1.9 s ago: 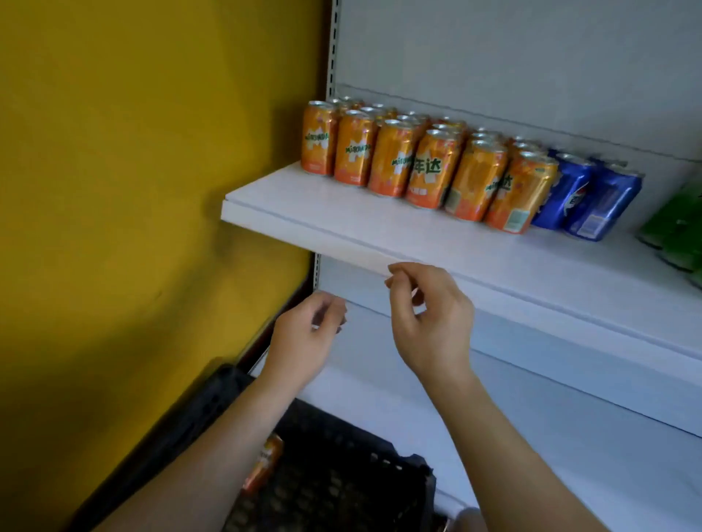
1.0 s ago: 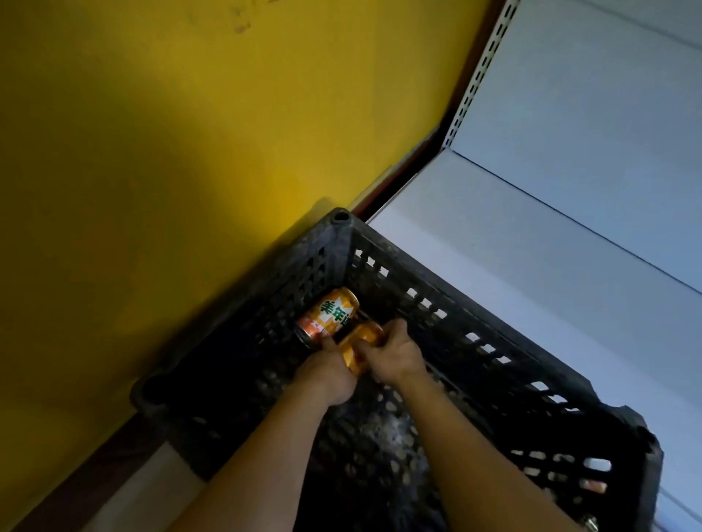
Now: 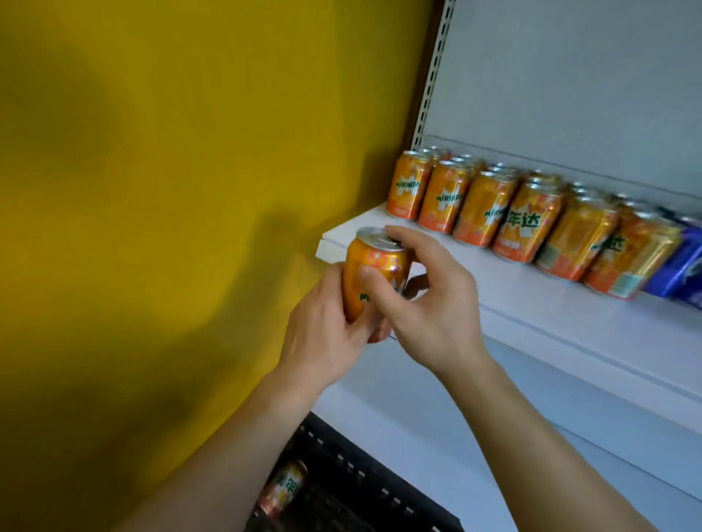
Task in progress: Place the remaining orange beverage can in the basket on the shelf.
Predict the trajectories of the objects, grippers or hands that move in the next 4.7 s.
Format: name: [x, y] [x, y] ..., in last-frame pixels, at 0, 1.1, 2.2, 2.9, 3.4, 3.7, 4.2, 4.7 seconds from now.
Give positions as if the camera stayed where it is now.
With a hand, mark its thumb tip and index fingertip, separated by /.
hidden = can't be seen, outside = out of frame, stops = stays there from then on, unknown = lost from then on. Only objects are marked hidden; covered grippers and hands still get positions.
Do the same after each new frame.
orange Mirinda can: [375, 274] [394, 195] [390, 201] stops
orange Mirinda can: [281, 489] hidden [284, 480] [304, 522] [345, 404] [401, 272] [440, 212] [433, 205]
left hand: [383, 298]/[362, 279] [379, 215]/[377, 201] [285, 497]/[268, 488] [312, 528]/outside [366, 455]/[349, 388] [402, 294]/[399, 241] [393, 213]/[375, 187] [399, 214]/[381, 178]
right hand: [368, 268]/[382, 230] [380, 180]/[400, 164] [321, 501]/[314, 481] [325, 514]/[335, 499] [329, 412]/[356, 385] [382, 272]/[408, 249] [420, 208]/[449, 199] [417, 225]/[450, 210]

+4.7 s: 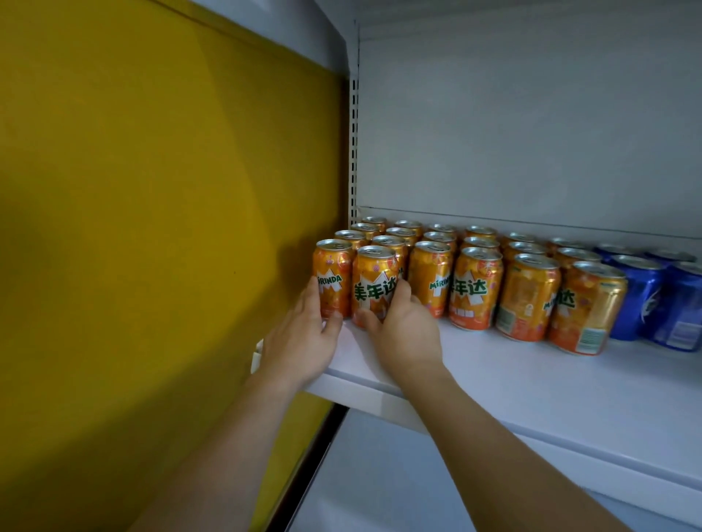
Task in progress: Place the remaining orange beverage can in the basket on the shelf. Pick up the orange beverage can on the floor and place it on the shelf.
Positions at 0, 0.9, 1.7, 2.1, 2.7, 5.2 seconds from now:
left hand: [341, 302]/[315, 264] outside outside outside [564, 435]/[555, 454] outside
right hand: [362, 309]/[394, 285] outside outside outside outside/[696, 446] outside

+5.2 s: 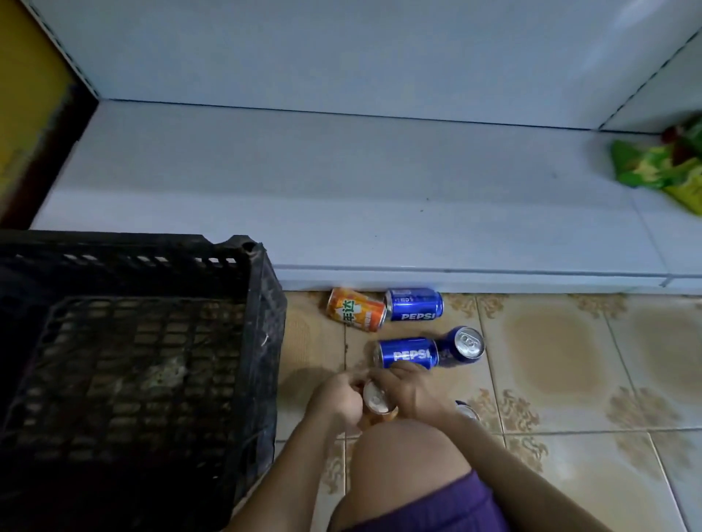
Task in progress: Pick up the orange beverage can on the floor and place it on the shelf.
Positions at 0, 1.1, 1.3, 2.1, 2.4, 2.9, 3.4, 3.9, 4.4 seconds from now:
orange Mirinda can: [378, 401] outside hidden outside outside outside stops
orange Mirinda can: [423, 395] [423, 395] [423, 395] [423, 395] [423, 395] [423, 395] [423, 395] [418, 398] [450, 269]

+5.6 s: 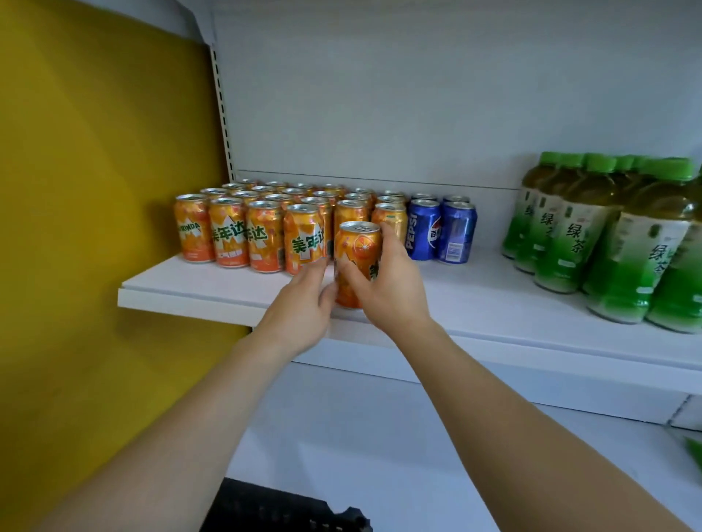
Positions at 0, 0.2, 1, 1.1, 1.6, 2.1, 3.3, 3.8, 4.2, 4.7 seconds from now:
orange Mirinda can: [358, 264] [346, 253] [341, 246] stops
orange Mirinda can: outside outside outside outside outside outside [417, 321] [390, 253] [386, 248] [386, 248]
left hand: [338, 280]/[332, 249] [322, 262]/[308, 235] [325, 292]/[316, 272] [342, 327]/[333, 308] outside outside [378, 268]/[403, 275] [371, 272]/[358, 245] [353, 269]/[349, 247] [452, 377]/[456, 389]
right hand: [339, 255]/[380, 217] [334, 257]/[374, 217] [360, 294]/[360, 290] [363, 327]/[357, 324] outside outside [404, 346]/[417, 295] [376, 260]/[400, 240] [372, 255]/[399, 240] [485, 341]/[469, 334]

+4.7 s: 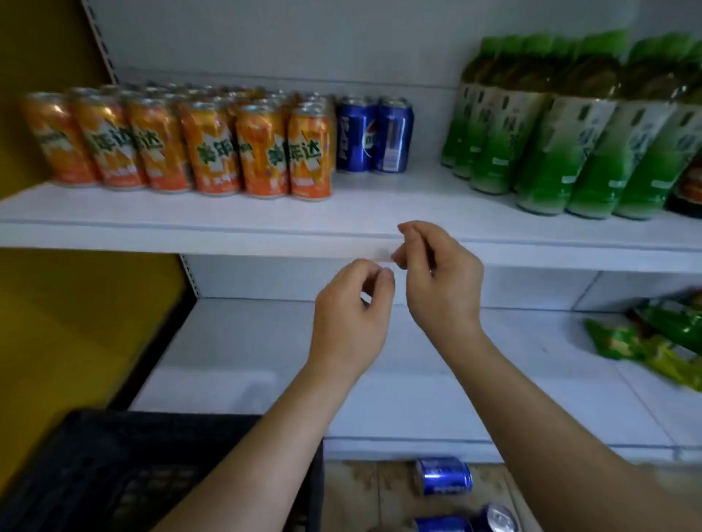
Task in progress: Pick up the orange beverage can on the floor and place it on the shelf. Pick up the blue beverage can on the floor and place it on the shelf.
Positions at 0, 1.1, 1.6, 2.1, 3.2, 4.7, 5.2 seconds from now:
blue Pepsi can: hidden [506, 524] [500, 404] [460, 270] [355, 139] hidden [355, 140]
blue Pepsi can: [495, 519] [495, 519] [495, 519] hidden hidden [488, 525] [497, 437]
left hand: [382, 274]/[387, 286] outside/[510, 523] [474, 348]/[517, 382] [473, 280]/[435, 214] [347, 233]/[304, 161] [454, 509]/[446, 500] [529, 479]/[503, 413]
right hand: [414, 234]/[399, 230] [514, 511]/[515, 505] [522, 378]/[515, 355] [429, 260]/[446, 218] [342, 140]/[378, 106] outside/[487, 495] [492, 448]/[513, 396]

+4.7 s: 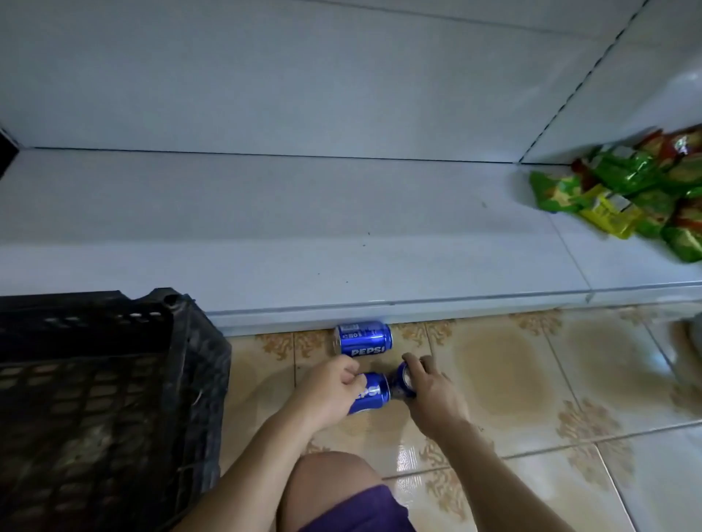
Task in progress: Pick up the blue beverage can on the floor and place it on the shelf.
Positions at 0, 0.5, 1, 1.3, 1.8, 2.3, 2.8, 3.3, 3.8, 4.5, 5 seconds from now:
blue Pepsi can: [404, 381] [417, 292] hidden hidden outside outside outside stops
blue Pepsi can: [365, 392] [365, 392] [365, 392] [365, 392] [365, 392] [365, 392] [365, 392] [359, 393] [344, 327] hidden outside
left hand: [363, 374]/[359, 365] [443, 340]/[419, 257] unknown
right hand: [403, 393]/[405, 354] [392, 305]/[436, 231] unknown

